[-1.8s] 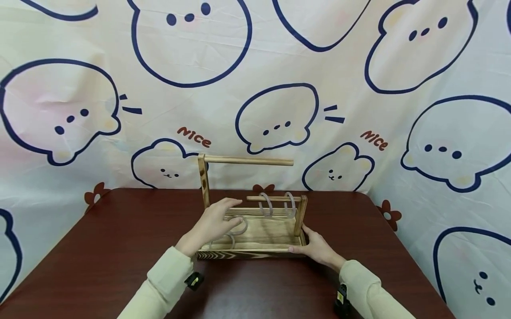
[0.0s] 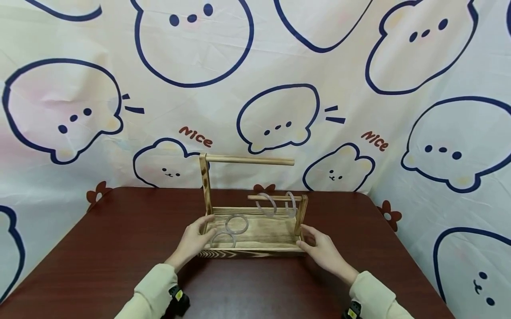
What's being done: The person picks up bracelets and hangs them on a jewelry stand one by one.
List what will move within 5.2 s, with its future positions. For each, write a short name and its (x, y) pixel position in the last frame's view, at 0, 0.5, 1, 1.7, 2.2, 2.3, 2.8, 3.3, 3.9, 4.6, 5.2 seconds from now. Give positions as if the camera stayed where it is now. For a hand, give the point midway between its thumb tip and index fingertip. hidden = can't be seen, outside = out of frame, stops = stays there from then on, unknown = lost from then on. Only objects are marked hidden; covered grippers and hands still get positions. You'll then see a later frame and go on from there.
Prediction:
left hand: (211, 222) (211, 229) (209, 230) stops
right hand: (293, 232) (274, 237) (254, 232) (235, 222) (235, 221) (236, 221) (231, 222) (236, 225) (233, 227) stops

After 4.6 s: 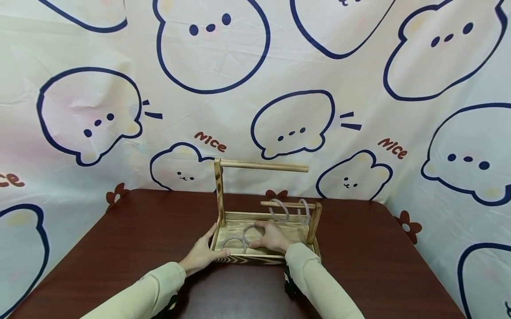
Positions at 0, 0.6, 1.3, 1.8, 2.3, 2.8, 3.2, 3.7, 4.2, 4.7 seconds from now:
translucent pale bangle bracelet: (254, 235) (253, 233) (240, 229) (243, 219) (246, 223) (249, 219) (256, 213) (268, 208) (278, 201) (291, 194)
right hand: (245, 233) (243, 230) (232, 226) (236, 216) (236, 222) (240, 218) (248, 212) (260, 206) (270, 200) (285, 191)

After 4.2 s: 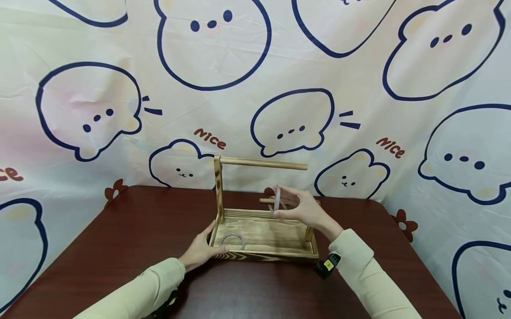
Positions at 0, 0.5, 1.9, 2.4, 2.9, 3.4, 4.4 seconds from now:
translucent pale bangle bracelet: (277, 198) (291, 191) (308, 170) (300, 166) (296, 161) (287, 158) (266, 159)
right hand: (269, 197) (284, 189) (302, 166) (293, 162) (289, 157) (280, 157) (258, 160)

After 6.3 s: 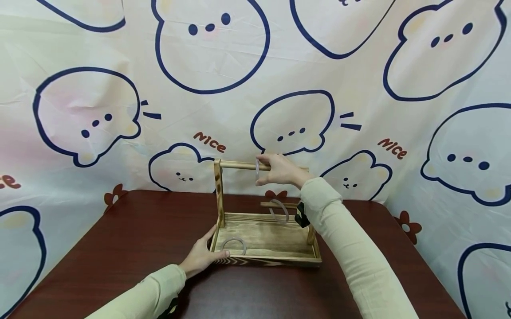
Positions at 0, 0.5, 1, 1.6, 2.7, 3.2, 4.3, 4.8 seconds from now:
translucent pale bangle bracelet: (234, 247) (234, 247) (234, 247) (234, 247) (234, 247) (234, 247) (243, 242) (246, 240)
right hand: (249, 170) (249, 165) (252, 159) (254, 164) (239, 232) (231, 244) (238, 241) (241, 240)

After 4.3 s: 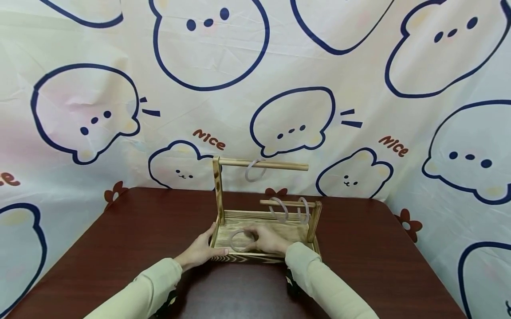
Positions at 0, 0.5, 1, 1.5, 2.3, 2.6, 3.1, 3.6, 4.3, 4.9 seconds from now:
translucent pale bangle bracelet: (242, 240) (245, 238) (246, 238) (245, 238) (244, 236) (241, 235) (239, 235) (238, 233) (245, 221) (276, 197)
right hand: (237, 239) (241, 237) (241, 233) (237, 237) (235, 233) (232, 230) (230, 232) (229, 232) (235, 219) (266, 194)

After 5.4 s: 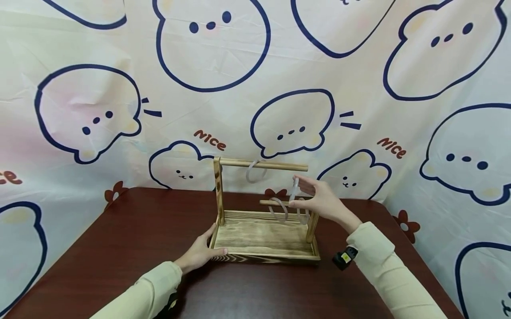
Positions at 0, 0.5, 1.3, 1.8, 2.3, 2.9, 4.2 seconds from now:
translucent pale bangle bracelet: (294, 191) (308, 189) (313, 176) (304, 168) (292, 164) (285, 170) (283, 172)
right hand: (286, 187) (301, 184) (305, 172) (295, 165) (283, 163) (277, 169) (276, 164)

